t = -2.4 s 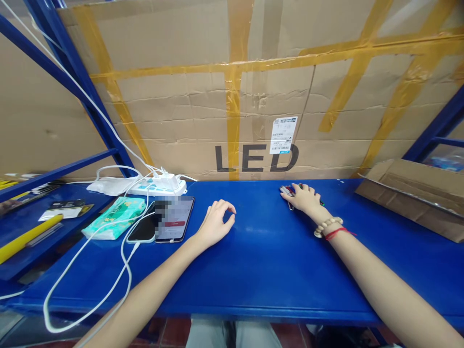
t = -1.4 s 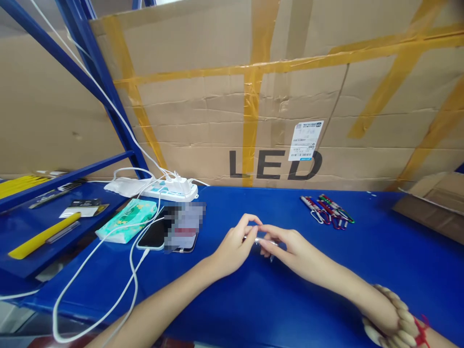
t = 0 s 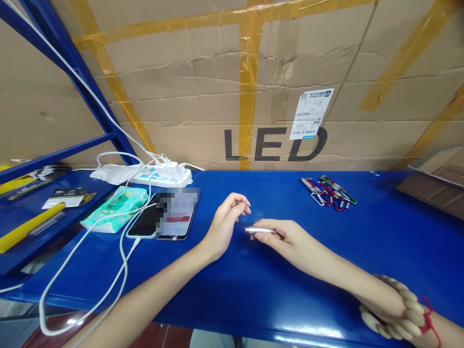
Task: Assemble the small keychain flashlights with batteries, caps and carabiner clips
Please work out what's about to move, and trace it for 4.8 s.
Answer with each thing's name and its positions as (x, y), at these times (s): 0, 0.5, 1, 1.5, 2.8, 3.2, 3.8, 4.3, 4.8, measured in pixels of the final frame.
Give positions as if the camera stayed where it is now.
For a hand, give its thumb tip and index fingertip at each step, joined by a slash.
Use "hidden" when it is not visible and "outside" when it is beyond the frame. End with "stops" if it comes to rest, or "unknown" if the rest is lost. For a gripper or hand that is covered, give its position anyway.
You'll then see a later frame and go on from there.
silver keychain flashlight: (262, 230) (263, 230) (261, 232) (260, 231) (263, 233) (261, 233) (272, 207) (298, 207) (299, 215)
left hand: (245, 202)/(248, 207) (248, 206)/(253, 212) (239, 203)/(251, 210) (242, 204)/(253, 213) (243, 205)/(254, 215) (243, 205)/(254, 214) (242, 201)/(248, 207) (245, 204)/(249, 210) (246, 206)/(250, 212)
right hand: (253, 232)/(250, 241) (251, 234)/(255, 244) (249, 237)/(258, 247) (251, 234)/(255, 244) (250, 236)/(263, 248) (251, 236)/(258, 247) (274, 213)/(268, 213) (311, 218)/(302, 223) (300, 214)/(296, 213)

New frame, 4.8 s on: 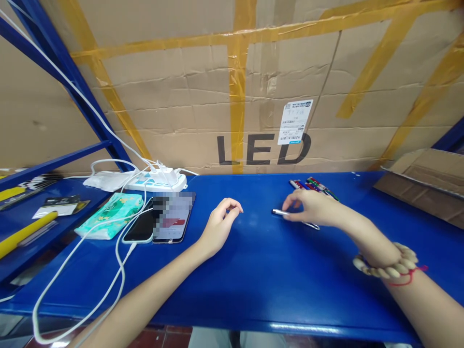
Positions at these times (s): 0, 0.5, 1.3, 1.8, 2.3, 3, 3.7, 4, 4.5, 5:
silver keychain flashlight: (295, 185) (295, 185) (282, 190) (251, 218) (249, 219) (252, 221) (249, 226) (249, 230) stops
left hand: (237, 207)/(241, 213) (238, 207)/(240, 214) (240, 206)/(244, 204) (248, 212)/(253, 209) (241, 207)/(244, 199) (233, 202)/(241, 205) stops
right hand: (288, 213)/(285, 213) (296, 191)/(294, 187) (286, 192)/(284, 191) (252, 218)/(254, 218) (248, 221)/(238, 216) (245, 222)/(239, 221) (244, 227)/(235, 224) (243, 231)/(235, 232) stops

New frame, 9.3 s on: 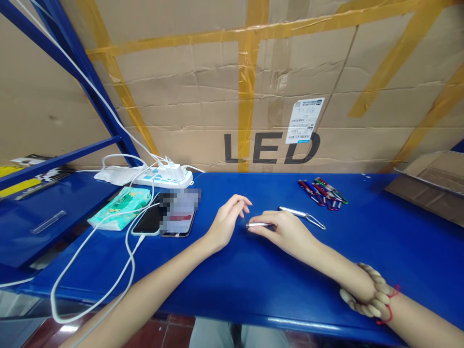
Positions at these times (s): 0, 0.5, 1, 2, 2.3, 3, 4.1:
silver keychain flashlight: (260, 225) (260, 225) (259, 226) (290, 213) stops
right hand: (249, 226)/(246, 230) (250, 228)/(246, 230) (250, 226)/(245, 227) (291, 214)/(287, 212) (290, 213)/(286, 211) (300, 193)/(300, 191) (300, 194)/(300, 195)

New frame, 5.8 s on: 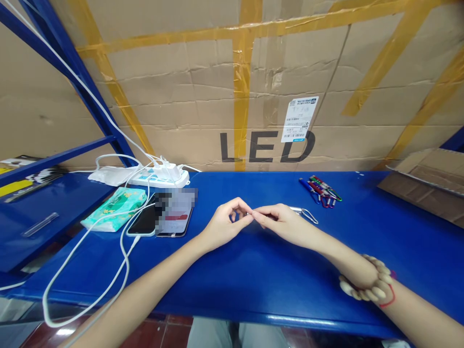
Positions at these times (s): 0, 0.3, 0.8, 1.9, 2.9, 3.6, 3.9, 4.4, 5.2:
left hand: (253, 214)/(251, 215) (240, 201)/(244, 203) (241, 200)/(245, 205) (235, 197)/(247, 206) unknown
right hand: (251, 213)/(253, 228) (252, 214)/(243, 215) (250, 220)/(242, 217) (248, 222)/(243, 220) (249, 219)/(243, 219) (248, 222)/(245, 225) stops

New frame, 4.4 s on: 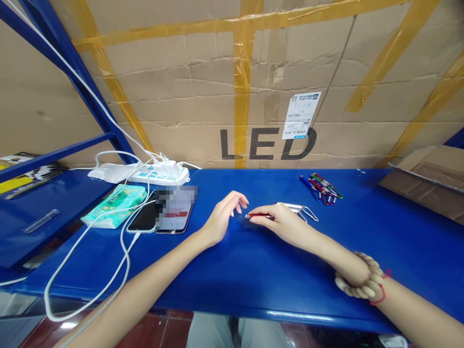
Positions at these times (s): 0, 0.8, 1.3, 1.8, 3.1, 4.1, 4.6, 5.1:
silver keychain flashlight: (293, 206) (293, 206) (293, 206) (293, 206) (293, 206) (280, 204) stops
silver keychain flashlight: (294, 210) (294, 210) (294, 210) (294, 210) (294, 210) (277, 208) (279, 208) (280, 209)
red keychain flashlight: (260, 217) (260, 216) (265, 219) (280, 214) (284, 213) (279, 213) stops
right hand: (249, 218)/(244, 221) (248, 219)/(244, 223) (256, 219)/(257, 223) (283, 219)/(274, 215) (290, 216)/(283, 205) (279, 213)/(278, 207) (281, 213)/(280, 208) (287, 215)/(280, 199)

